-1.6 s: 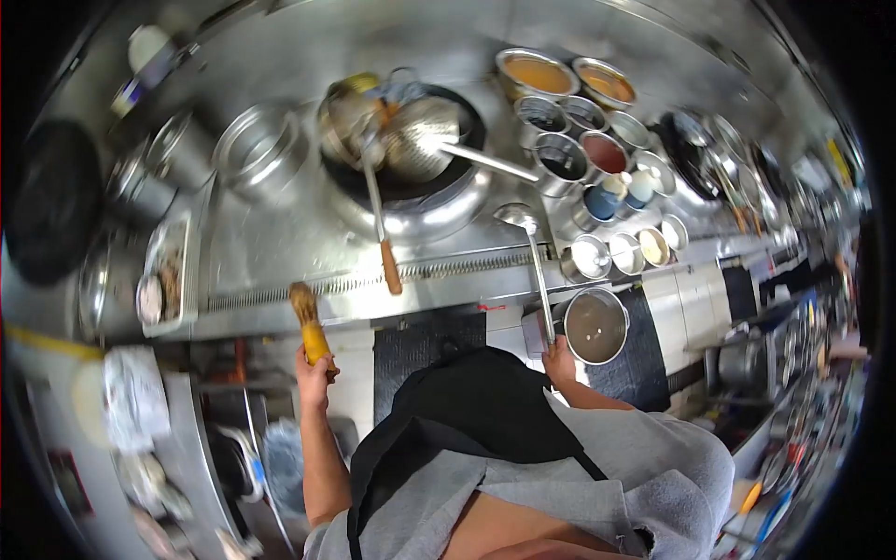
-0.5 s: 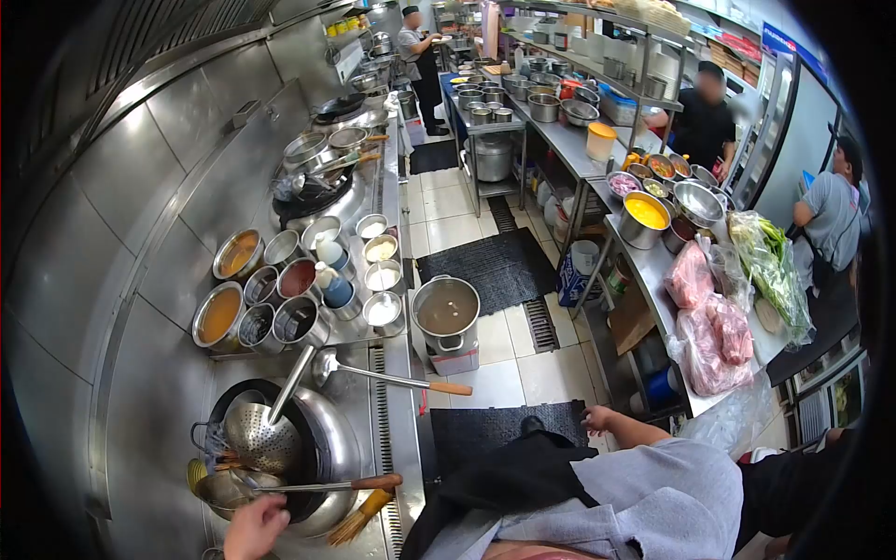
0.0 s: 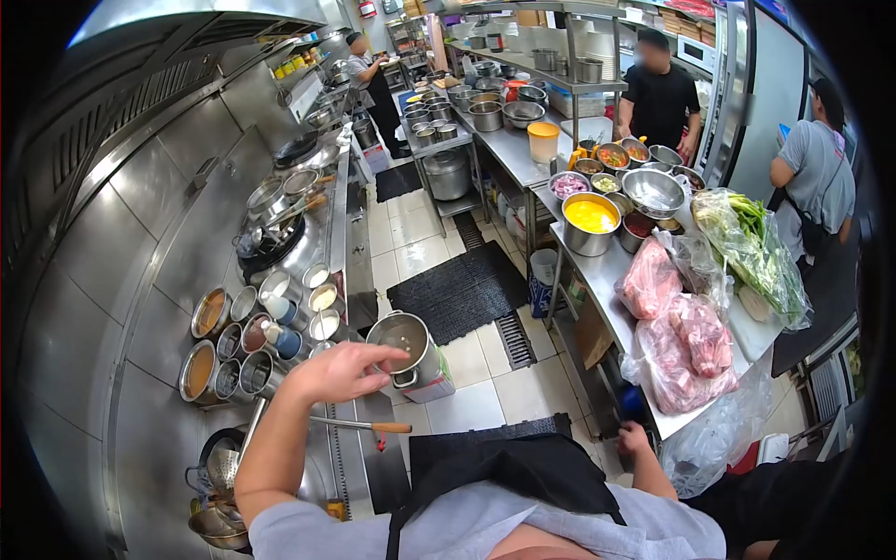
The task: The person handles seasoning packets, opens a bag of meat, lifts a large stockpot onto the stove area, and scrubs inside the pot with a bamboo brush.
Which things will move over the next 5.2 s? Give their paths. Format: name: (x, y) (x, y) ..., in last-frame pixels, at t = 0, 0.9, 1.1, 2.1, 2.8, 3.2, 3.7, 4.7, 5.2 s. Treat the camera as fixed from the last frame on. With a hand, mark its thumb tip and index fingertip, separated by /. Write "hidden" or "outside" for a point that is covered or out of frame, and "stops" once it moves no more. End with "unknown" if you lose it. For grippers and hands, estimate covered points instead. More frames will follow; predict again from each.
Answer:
small bag of raw meat: (701, 333) (701, 333) (701, 333) (701, 333) (701, 333) (709, 348) (732, 329) (726, 334) (726, 334)
left hand: (385, 382)/(403, 356) (483, 301)/(506, 292) (457, 300)/(478, 292) (485, 288)/(504, 286) (617, 312)/(630, 301) (702, 336)/(727, 328) (742, 323)/(744, 314) (655, 368)/(673, 356) (658, 365)/(663, 365)
right hand: (619, 431)/(619, 425) (619, 440)/(619, 434) (610, 436)/(609, 432) (603, 421)/(604, 421) (644, 454)/(642, 452) (636, 504)/(633, 501) (638, 503)/(635, 502) (618, 502)/(617, 500) (662, 441)/(665, 434)

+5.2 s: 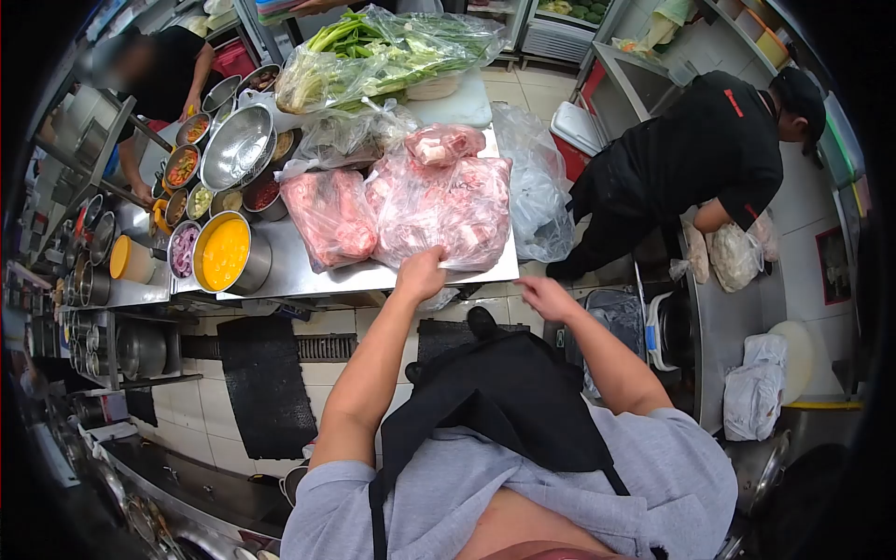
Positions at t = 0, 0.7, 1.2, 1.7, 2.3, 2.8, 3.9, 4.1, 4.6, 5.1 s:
left hand: (437, 268)/(439, 257) (451, 258)/(428, 256) (428, 230)/(424, 233) (455, 236)/(430, 241) (444, 230)/(438, 245) (447, 233)/(446, 245) (483, 248)/(476, 227) (482, 262)/(480, 243) (421, 231)/(402, 235) (454, 229)/(453, 218)
right hand: (527, 295)/(519, 285) (542, 275)/(529, 272) (525, 268)/(511, 263) (512, 283)/(496, 272) (483, 257)/(452, 239) (471, 255)/(449, 240) (493, 253)/(490, 249) (500, 250)/(492, 246) (517, 249)/(512, 242) (508, 259)/(505, 254)

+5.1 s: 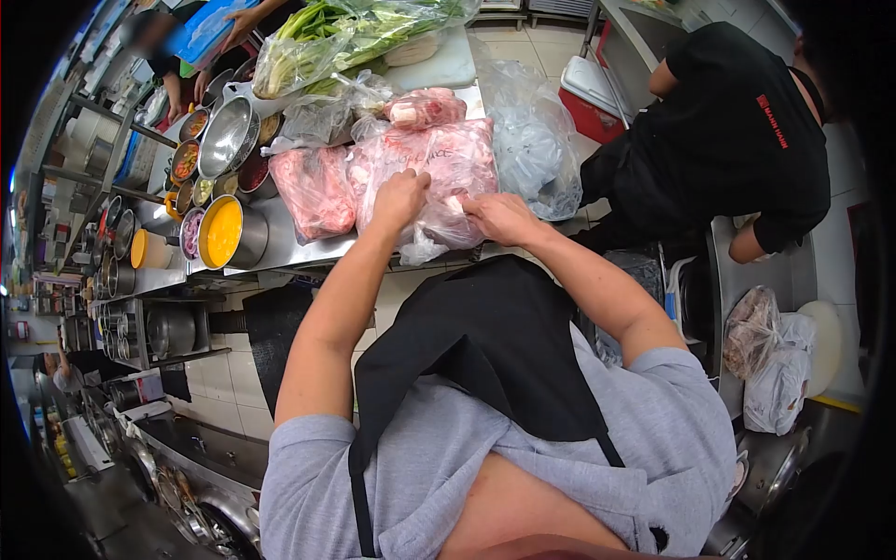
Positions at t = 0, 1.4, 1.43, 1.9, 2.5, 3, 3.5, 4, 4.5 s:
large clear bag of meat pieces: (431, 179) (430, 167) (429, 167) (431, 160) (436, 160) (434, 167) (433, 177) (436, 174) (452, 172)
left hand: (422, 190)/(420, 179) (438, 216)/(434, 199) (437, 213)/(434, 200) (433, 173)/(431, 185) (437, 165)/(426, 188) (440, 167)/(435, 183) (434, 168)/(424, 172) (362, 154)/(363, 151) (429, 176)/(429, 145)
right hand: (475, 217)/(474, 212) (476, 205)/(457, 187) (479, 202)/(461, 183) (467, 201)/(453, 186) (461, 209)/(441, 189) (462, 208)/(445, 180) (458, 179)/(453, 175) (481, 200)/(487, 197) (488, 202)/(489, 196)

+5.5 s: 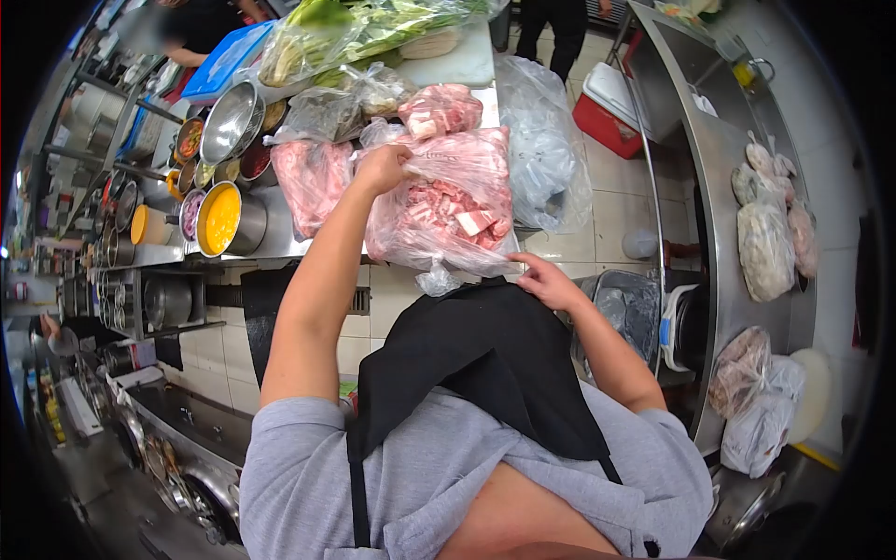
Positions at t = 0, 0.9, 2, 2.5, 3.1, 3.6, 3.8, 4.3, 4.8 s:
large clear bag of meat pieces: (441, 203) (274, 248) stops
large two-handled aluminium stockpot: (167, 303) (167, 303) (167, 303) (167, 303) (167, 303) (167, 303) (167, 303) (166, 314) (156, 328)
left hand: (407, 172)/(405, 154) (325, 420)/(319, 416) (237, 423)/(237, 422) (214, 416)/(215, 415) (147, 393)/(150, 392) (147, 364)/(151, 363) (153, 340)/(157, 340) (164, 328)/(166, 326) (155, 349)/(159, 350)
right hand: (522, 281)/(512, 259) (327, 236)/(314, 231) (204, 328)/(204, 328) (185, 323)/(188, 323) (179, 306)/(184, 303) (126, 308)/(127, 305) (114, 334)/(114, 330) (127, 359)/(129, 358) (146, 338)/(147, 334)

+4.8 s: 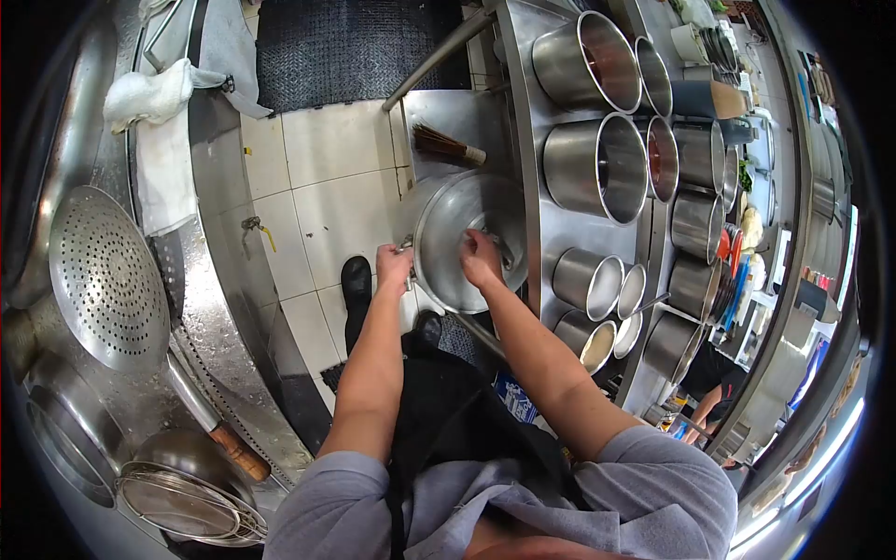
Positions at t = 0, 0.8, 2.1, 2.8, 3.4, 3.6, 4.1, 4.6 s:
large two-handled aluminium stockpot: (468, 246) (436, 250) (415, 400) (455, 524) outside outside outside outside
round aluminium pot lid: (476, 241) (440, 247) (409, 387) (457, 531) outside outside outside outside
left hand: (414, 251)/(405, 248) (383, 308)/(384, 312) (413, 485)/(418, 483) outside outside outside outside outside
right hand: (462, 248)/(464, 232) (464, 165)/(478, 164) (385, 358)/(383, 319) (443, 554)/(435, 555) outside outside outside outside

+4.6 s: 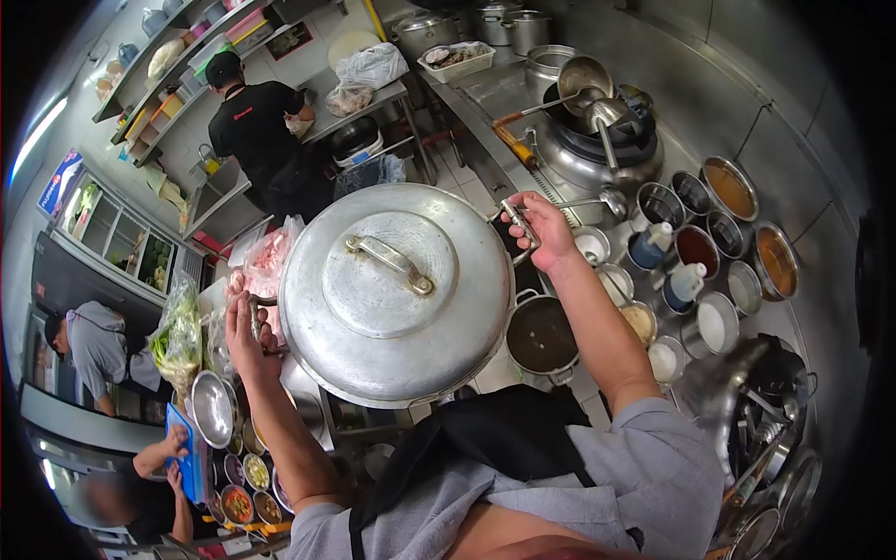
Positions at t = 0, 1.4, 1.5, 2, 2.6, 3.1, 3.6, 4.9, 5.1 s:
large two-handled aluminium stockpot: (396, 297) (446, 94) (455, 90) (497, 79) (516, 99) (503, 89) stops
round aluminium pot lid: (395, 288) (433, 60) (439, 55) (487, 49) (499, 49) (490, 50) (496, 56) (585, 80) (576, 69)
mesh strainer with wooden handle: (584, 85) (584, 85) (584, 85) (584, 85) (584, 85) (582, 76) (551, 90) stops
left hand: (243, 299)/(248, 292) (386, 38)/(392, 42) (398, 32)/(405, 36) (463, 17)/(468, 22) (507, 29)/(509, 30) (493, 42)/(503, 35) (500, 44)/(510, 35) (585, 63)/(595, 60) (523, 37)/(533, 36)
right hand: (527, 199)/(517, 201) (494, 54)/(490, 56) (498, 52)/(494, 55) (524, 59)/(519, 61) (516, 62)/(525, 62) (576, 69)/(589, 71) (531, 132)/(546, 134) (475, 196)/(486, 202) (498, 194)/(507, 196)

